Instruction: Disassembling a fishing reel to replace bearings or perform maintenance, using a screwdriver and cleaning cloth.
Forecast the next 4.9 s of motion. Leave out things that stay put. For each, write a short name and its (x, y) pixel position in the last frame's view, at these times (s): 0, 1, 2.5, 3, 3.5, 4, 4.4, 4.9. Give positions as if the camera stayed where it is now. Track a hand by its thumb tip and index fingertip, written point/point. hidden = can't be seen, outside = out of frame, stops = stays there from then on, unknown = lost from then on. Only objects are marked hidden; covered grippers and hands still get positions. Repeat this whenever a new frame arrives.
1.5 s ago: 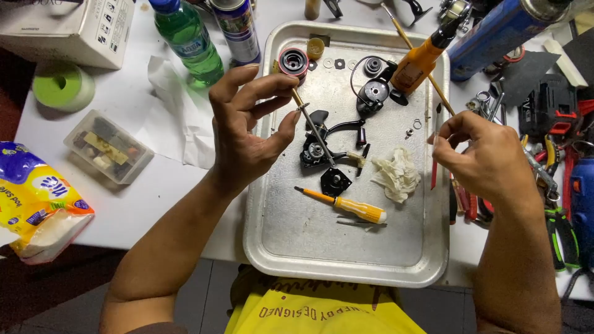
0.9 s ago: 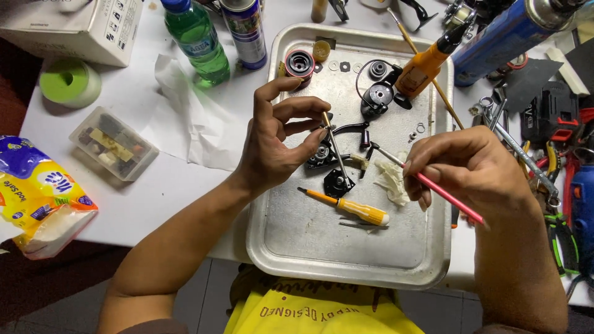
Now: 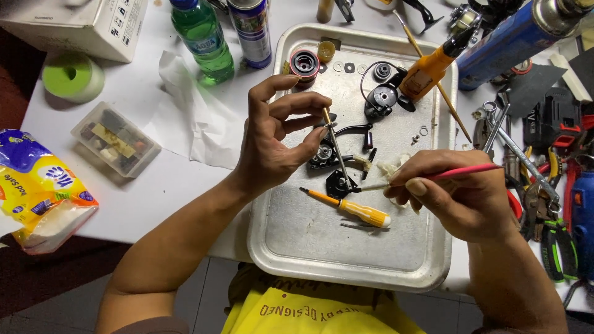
metal reel main shaft with brass tip: (336, 144) (335, 141) (336, 129) stops
small pink-handled brush: (432, 177) (419, 166) (417, 192) (418, 191) (426, 188) (412, 206) (384, 208) (385, 211)
left hand: (325, 135)/(295, 85) (322, 130)/(290, 88) (321, 122)/(296, 98) (321, 122)/(294, 97) (320, 122)/(292, 95) (321, 122)/(291, 95) stops
right hand: (412, 183)/(395, 181) (398, 173)/(391, 171) (400, 189)/(402, 182) (410, 194)/(409, 180) (412, 185)/(410, 174) (393, 200)/(394, 190) (366, 204)/(368, 186) (369, 211)/(370, 190)

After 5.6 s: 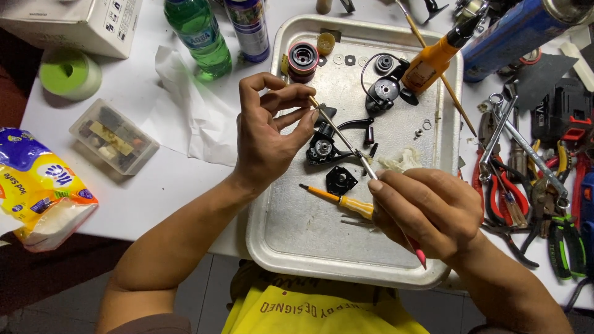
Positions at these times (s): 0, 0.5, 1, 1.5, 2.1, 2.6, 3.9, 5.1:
small pink-handled brush: (391, 208) (414, 204) (398, 209) (406, 198) (405, 186) (415, 202) (433, 137) (422, 144)
left hand: (316, 117)/(284, 91) (320, 120)/(285, 91) (319, 119)/(291, 91) (322, 121)/(300, 92) (327, 129)/(307, 103) (325, 122)/(301, 95) (313, 107)/(283, 74) (314, 113)/(282, 78)
right hand: (376, 202)/(374, 185) (398, 189)/(391, 176) (383, 206)/(377, 188) (382, 195)/(378, 186) (386, 185)/(380, 173) (394, 196)/(389, 185) (417, 157)/(417, 149) (408, 150)/(422, 142)

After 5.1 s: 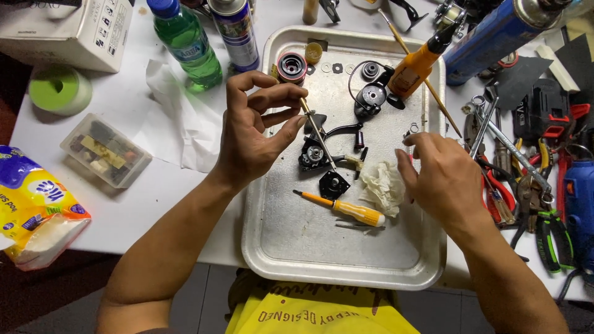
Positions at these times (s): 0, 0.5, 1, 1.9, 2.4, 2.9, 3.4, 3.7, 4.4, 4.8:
metal reel main shaft with brass tip: (317, 133) (313, 132) (301, 117) (306, 137) (307, 139) (316, 148) (323, 150) (324, 150) (324, 149) (331, 134)
black fishing reel body: (314, 154) (312, 155) (313, 157) (327, 208) (327, 207) (330, 198) (333, 192) (334, 191) (335, 191) (337, 178)
left hand: (304, 120)/(271, 88) (303, 120)/(271, 85) (288, 104)/(253, 73) (295, 121)/(261, 90) (296, 124)/(265, 92) (310, 140)/(285, 105) (318, 147)/(299, 109) (320, 149)/(303, 106) (317, 146)/(305, 100) (329, 193)/(320, 98)
right hand: (397, 153)/(410, 144) (349, 163)/(348, 153) (350, 150)/(353, 146) (369, 187)/(360, 178) (369, 185)/(363, 177) (373, 178)/(365, 172) (376, 174)/(368, 165) (376, 174)/(368, 165) (373, 172)/(367, 163) (374, 167)/(371, 156)

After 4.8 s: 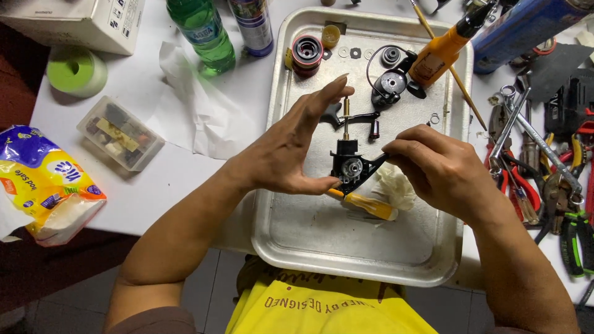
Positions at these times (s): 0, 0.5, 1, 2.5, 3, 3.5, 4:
metal reel main shaft with brass tip: (346, 122) (341, 124) (342, 125) (342, 108) (343, 111) (367, 127) (372, 141)
black fishing reel body: (351, 169) (345, 168) (345, 168) (352, 158) (354, 160) (350, 177) (348, 187)
left hand: (341, 184)/(337, 84) (332, 181)/(347, 89) (331, 179)/(350, 92) (341, 133)/(373, 136) (345, 139)/(373, 137) (351, 143)/(382, 152) (359, 160)/(382, 167)
right hand: (390, 159)/(387, 147) (385, 159)/(382, 149) (386, 159)/(383, 150) (352, 172)/(388, 135) (352, 171)/(388, 140) (406, 146)/(413, 122) (388, 114)/(387, 131)

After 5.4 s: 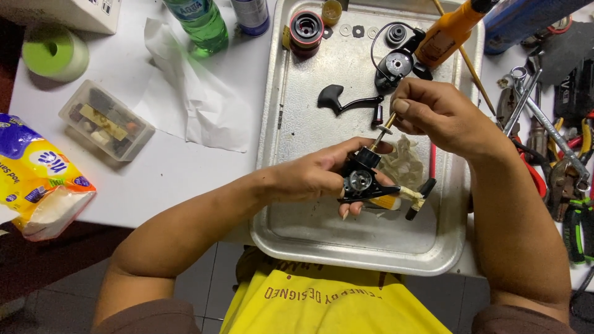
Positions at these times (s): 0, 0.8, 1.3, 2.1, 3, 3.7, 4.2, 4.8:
right hand: (397, 105)/(402, 118) (405, 107)/(409, 120) (407, 112)/(407, 121) (401, 112)/(410, 129) (401, 117)/(411, 133) (401, 113)/(407, 128) (398, 116)/(406, 132) (399, 121)/(406, 135)

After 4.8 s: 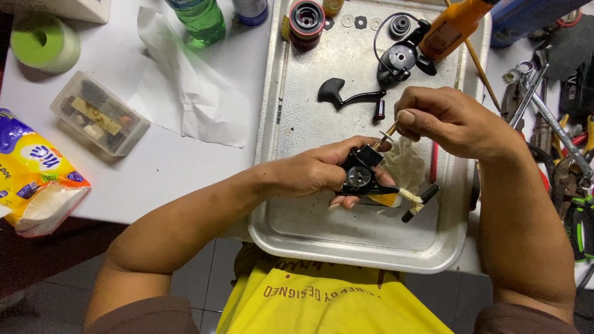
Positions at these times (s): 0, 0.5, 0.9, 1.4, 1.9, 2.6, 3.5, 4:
metal reel main shaft with brass tip: (386, 136) (384, 131) (385, 130) (384, 129) (353, 91) (368, 110) (388, 134) (380, 134)
black fishing reel body: (359, 177) (359, 174) (359, 174) (357, 173) (343, 142) (345, 157) (345, 174) (343, 170)
left hand: (348, 184)/(387, 148) (351, 182)/(379, 156) (341, 185)/(380, 161) (339, 184)/(379, 157) (330, 105)/(361, 109) (352, 122)/(376, 129) (366, 148)/(379, 155) (364, 142)/(371, 156)
right hand: (402, 116)/(408, 131) (395, 110)/(389, 123) (400, 106)/(398, 125) (398, 102)/(395, 124) (455, 60)/(415, 76) (416, 89)/(397, 93) (412, 112)/(417, 131) (401, 113)/(408, 130)

